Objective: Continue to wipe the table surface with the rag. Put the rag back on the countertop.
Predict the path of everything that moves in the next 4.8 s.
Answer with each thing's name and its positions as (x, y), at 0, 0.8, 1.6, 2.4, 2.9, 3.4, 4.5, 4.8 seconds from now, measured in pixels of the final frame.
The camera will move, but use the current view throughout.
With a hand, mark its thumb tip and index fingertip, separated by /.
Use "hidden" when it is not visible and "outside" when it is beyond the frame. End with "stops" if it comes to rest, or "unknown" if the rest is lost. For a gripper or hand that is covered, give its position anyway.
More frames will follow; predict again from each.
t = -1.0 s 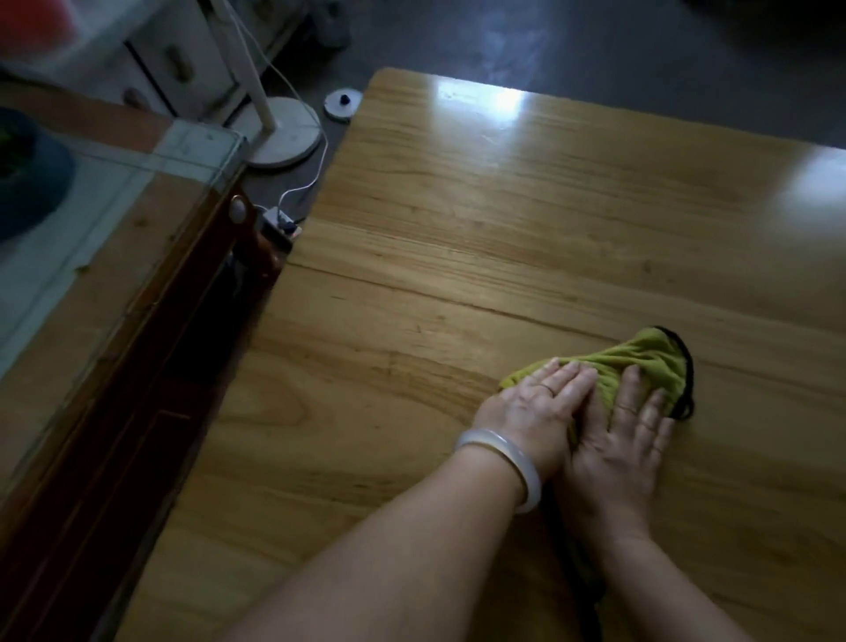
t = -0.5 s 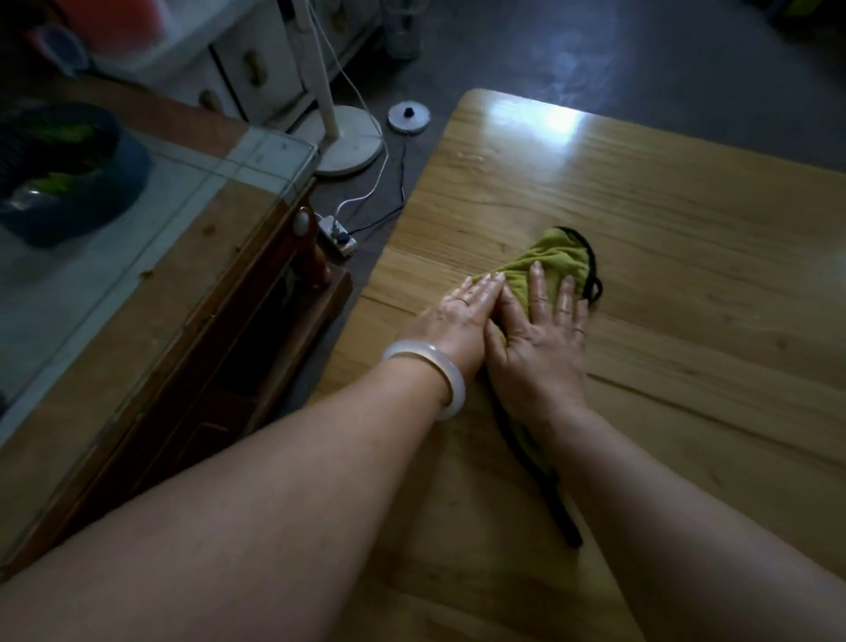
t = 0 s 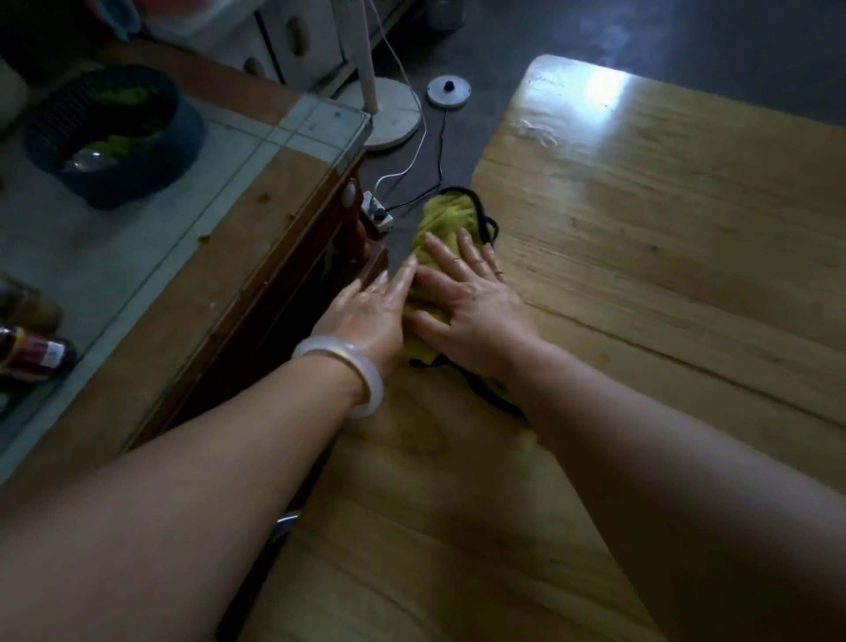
yellow-green rag with black trim: (442, 265) (327, 597) (739, 544) outside outside outside hidden hidden
left hand: (391, 314)/(407, 243) outside/(304, 631) (654, 548)/(696, 477) outside outside outside unknown
right hand: (406, 308)/(403, 251) outside (658, 595)/(679, 499) outside outside outside unknown

